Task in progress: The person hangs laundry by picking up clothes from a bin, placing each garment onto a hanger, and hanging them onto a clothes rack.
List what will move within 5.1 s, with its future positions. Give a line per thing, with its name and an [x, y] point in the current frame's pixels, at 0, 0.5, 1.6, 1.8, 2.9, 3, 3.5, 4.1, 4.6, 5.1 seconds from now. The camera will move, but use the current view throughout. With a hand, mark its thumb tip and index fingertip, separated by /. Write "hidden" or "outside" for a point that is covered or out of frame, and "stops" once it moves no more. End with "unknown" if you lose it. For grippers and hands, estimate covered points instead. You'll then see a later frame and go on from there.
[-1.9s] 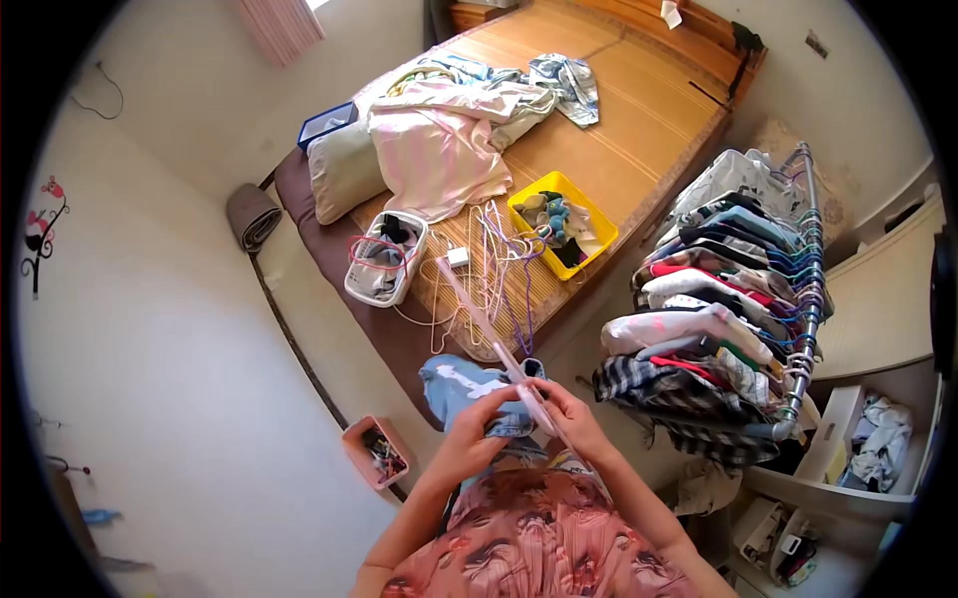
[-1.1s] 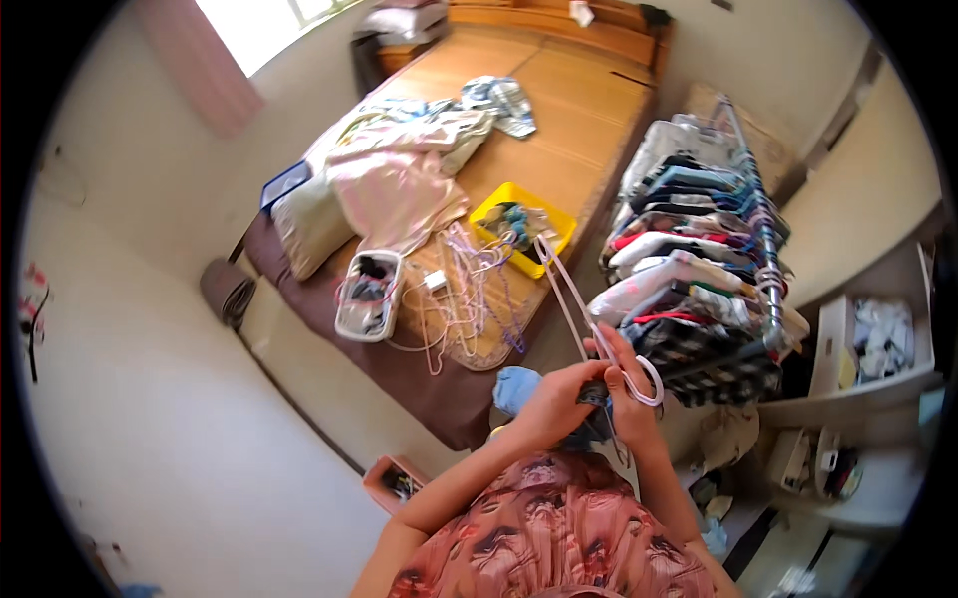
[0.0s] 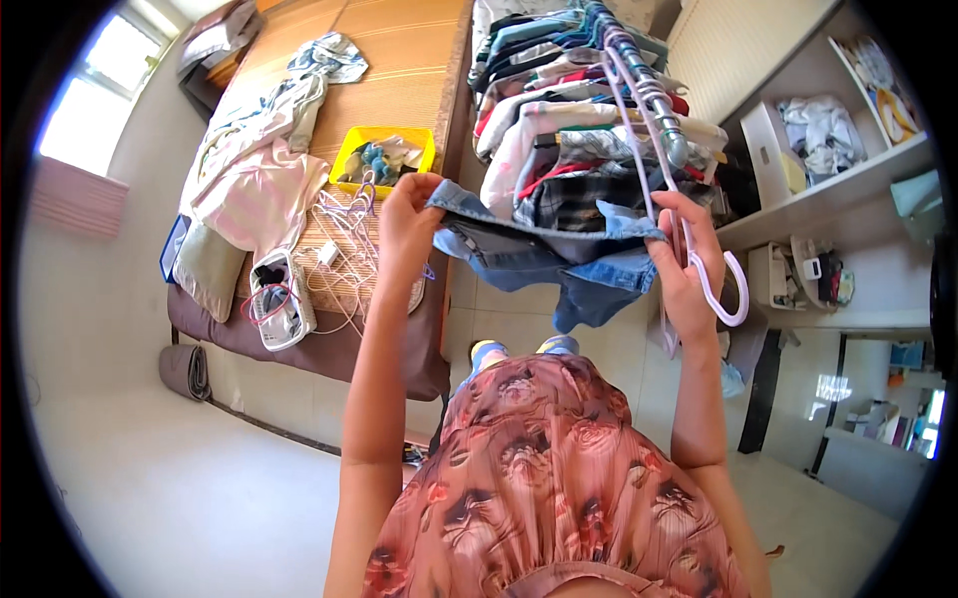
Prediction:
blue denim garment: [551, 262] [526, 266] [566, 285] [548, 280] [580, 306] [585, 307] [618, 313] [606, 294] [589, 290] [602, 285]
pale pink plastic hanger: [671, 232] [622, 330] [653, 354] [626, 358] [702, 325] [703, 324] [672, 332] [686, 297] [601, 228] [600, 262]
left hand: [445, 199]/[442, 185] [508, 201]/[507, 187] [616, 321]/[624, 309] [591, 294]/[597, 283] [544, 264]/[528, 242] [541, 265]/[535, 239] [632, 350]/[639, 326] [629, 291]/[629, 271] [522, 236]/[522, 212] [525, 273]/[533, 253]
right hand: [652, 241]/[656, 200] [630, 362]/[622, 328] [643, 357]/[636, 331] [634, 373]/[629, 349] [673, 320]/[662, 308] [667, 320]/[660, 310] [657, 354]/[646, 330] [631, 285]/[640, 271] [712, 268]/[703, 263] [707, 274]/[712, 266]

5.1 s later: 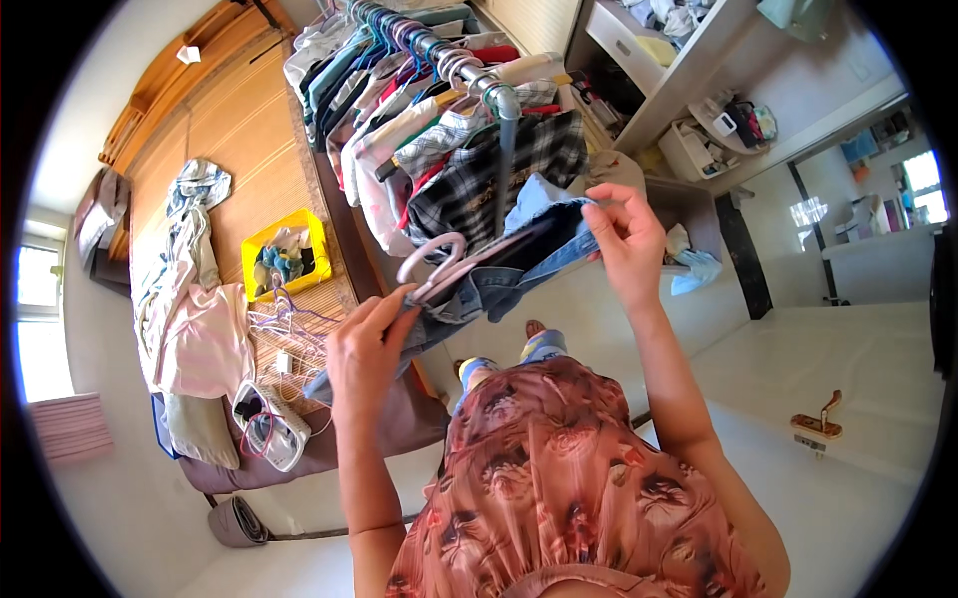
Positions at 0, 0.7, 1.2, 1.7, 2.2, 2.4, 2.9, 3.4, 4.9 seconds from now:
blue denim garment: [486, 281] [483, 272] [481, 295] [521, 299] [603, 298] [625, 283] [639, 251] [654, 211] [454, 198]
pale pink plastic hanger: [472, 262] [431, 278] [469, 273] [503, 288] [620, 268] [654, 265] [656, 240] [691, 195] [435, 197]
left hand: [413, 310]/[410, 289] [403, 301]/[400, 280] [444, 300]/[444, 277] [453, 307]/[459, 286] [521, 276]/[526, 259] [550, 274]/[555, 257] [558, 249]/[560, 234] [584, 209]/[582, 196] [420, 200]/[414, 185]
right hand: [587, 206]/[590, 195] [581, 253]/[571, 223] [563, 243]/[565, 234] [603, 300]/[596, 281] [686, 295]/[682, 279] [697, 288]/[694, 273] [701, 260]/[698, 246] [728, 221]/[724, 212] [506, 174]/[494, 162]

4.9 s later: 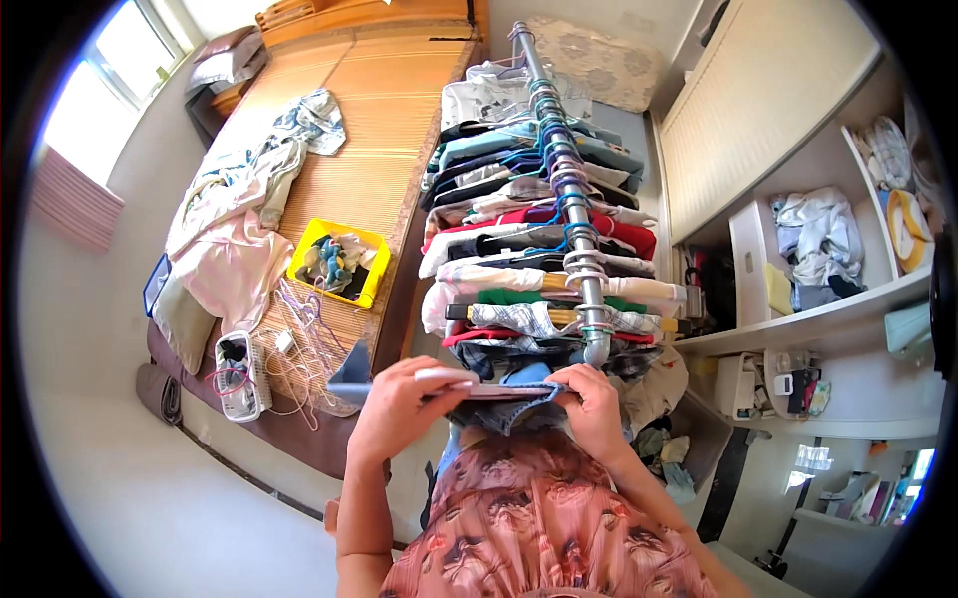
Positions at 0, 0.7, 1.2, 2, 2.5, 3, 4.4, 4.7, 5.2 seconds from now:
blue denim garment: [494, 401] [372, 216] [361, 182] [397, 127] [364, 139] [287, 188] [517, 128] [480, 102] [480, 102]
pale pink plastic hanger: [479, 389] [373, 204] [318, 134] [362, 100] [319, 116] [213, 144] [522, 84] stops
bunch of dark and blue clothes on hangers: [509, 154] [509, 154] [509, 154] [492, 134] [488, 101] [482, 99] [489, 76] stops
red top and brown plaid shirt on hangers: [524, 217] [524, 217] [524, 217] [524, 217] [524, 217] [524, 217] [524, 217] [524, 217] [554, 178]
left hand: [463, 395]/[467, 378] [379, 286]/[365, 283] [310, 186]/[307, 195] [340, 139]/[341, 143] [291, 147]/[293, 149] [190, 170]/[191, 175] [505, 103]/[505, 102] [530, 188]/[543, 164] [529, 156]/[536, 138]
right hand: [554, 395]/[552, 381] [380, 297]/[393, 281] [431, 249]/[434, 220] [550, 136]/[577, 103] [537, 95]/[569, 68] [530, 80]/[562, 62] [584, 192]/[609, 175] [594, 241]/[619, 236] [576, 262]/[610, 246]

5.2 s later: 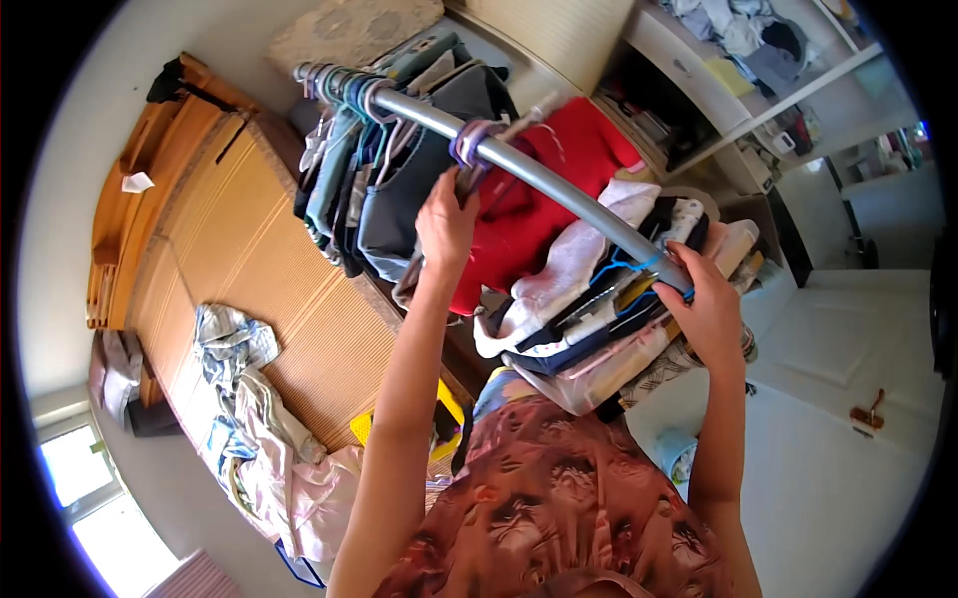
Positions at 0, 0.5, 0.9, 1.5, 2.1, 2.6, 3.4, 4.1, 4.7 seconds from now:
red top and brown plaid shirt on hangers: [524, 194] [402, 173] stops
bunch of white, navy and peach clothes on hangers: [584, 299] [584, 299] [610, 289] [508, 208] [403, 193] stops
white-pink and checked clothes on hangers: [621, 362] [621, 362] [621, 362] [621, 362] [621, 362] [630, 263] [494, 182] [450, 202] [450, 202]
black plaid shirt and red-trimmed top on hangers: hidden hidden hidden hidden hidden [666, 346] [666, 346] [556, 247] [511, 237]
left hand: [473, 195]/[458, 169] [575, 271]/[559, 227] [631, 328]/[594, 256] [447, 199]/[422, 182] [581, 277]/[578, 235] [620, 350]/[614, 298] [484, 242]/[454, 203] [494, 260]/[486, 237] [553, 394]/[527, 381]
right hand: [661, 286]/[676, 244] [682, 284]/[701, 243] [675, 323]/[706, 270] [686, 319]/[704, 282] [740, 296]/[748, 264] [721, 289]/[714, 238] [597, 146]/[586, 130] [595, 176]/[585, 168] [662, 189]/[634, 164]

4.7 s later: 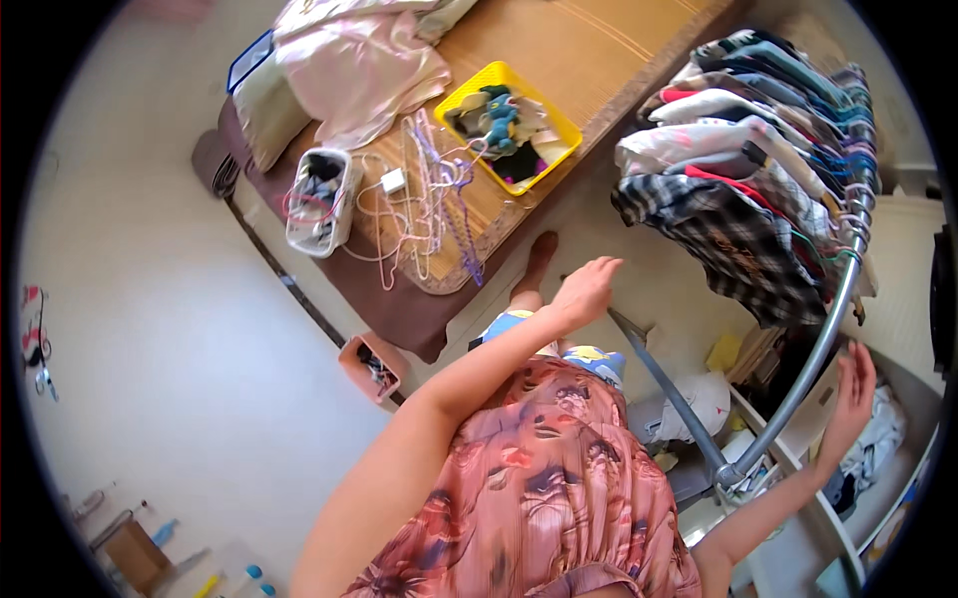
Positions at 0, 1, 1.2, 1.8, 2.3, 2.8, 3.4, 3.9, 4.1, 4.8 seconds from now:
purple hanger: [452, 202] [478, 193] [453, 173] [440, 178] stops
white wire hanger: [424, 187] [430, 174] [402, 164] [402, 220] [620, 469] [664, 489] [663, 523] [651, 504] [643, 499] [649, 516]
light blue garment with pink trim: hidden hidden hidden hidden [659, 481] [659, 481] [659, 481] [649, 473] [644, 468] [637, 493]
left hand: [609, 292]/[623, 261] [463, 249]/[448, 230] [446, 219]/[444, 206] [480, 293]/[482, 281] [573, 436]/[582, 432] [619, 459]/[624, 458] [650, 472]/[652, 472] [626, 491]/[626, 488] [630, 489]/[630, 486] [649, 478]/[646, 469]
right hand: [846, 367]/[856, 344] [486, 247]/[491, 236] [468, 221]/[463, 220] [451, 237]/[465, 213] [592, 449]/[602, 439] [620, 474]/[634, 468] [638, 502]/[638, 504] [641, 485]/[640, 491] [637, 479]/[635, 486] [620, 523]/[623, 528]

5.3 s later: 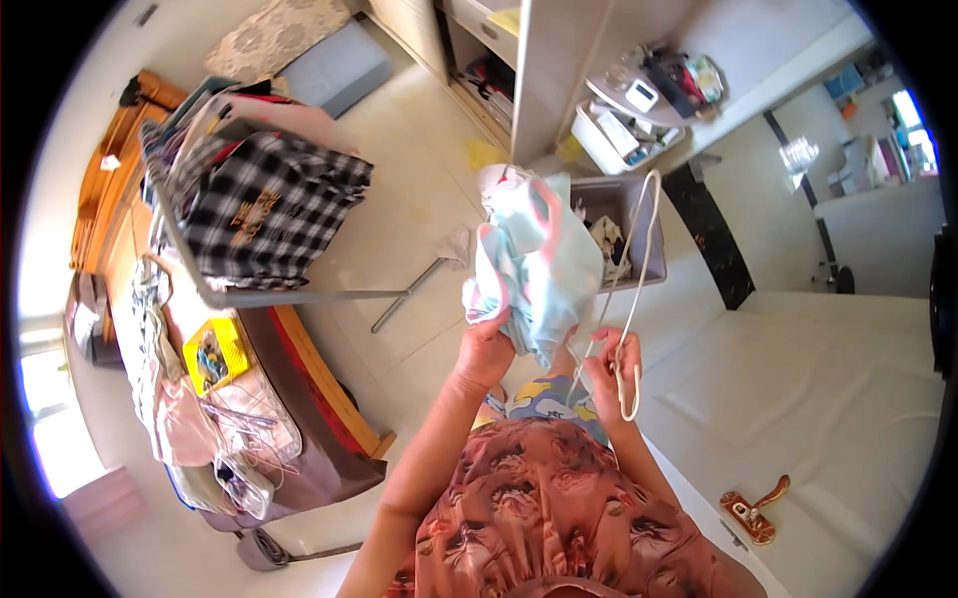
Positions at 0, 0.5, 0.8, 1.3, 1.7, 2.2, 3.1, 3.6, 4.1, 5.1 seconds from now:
white wire hanger: [626, 306] [551, 217] [524, 196] [439, 250] [372, 241] [518, 188] [500, 264] [449, 241] [577, 260] [523, 374]
light blue garment with pink trim: [531, 262] [422, 310] [380, 307] [330, 260] [403, 325] [521, 292] [467, 327] [457, 336] [523, 332] [352, 357]
left hand: [503, 307]/[508, 277] [298, 340]/[295, 296] [243, 348]/[241, 310] [222, 303]/[232, 261] [496, 324]/[441, 270] [467, 289]/[408, 232] [487, 305]/[490, 279] [405, 308]/[402, 305] [426, 336]/[420, 310] [402, 338]/[386, 318]
right hand: [579, 356]/[602, 346] [533, 269]/[539, 255] [524, 259]/[533, 253] [423, 290]/[424, 291] [391, 294]/[385, 266] [549, 228]/[523, 221] [486, 316]/[480, 275] [467, 303]/[481, 291] [595, 341]/[611, 327] [547, 380]/[521, 365]

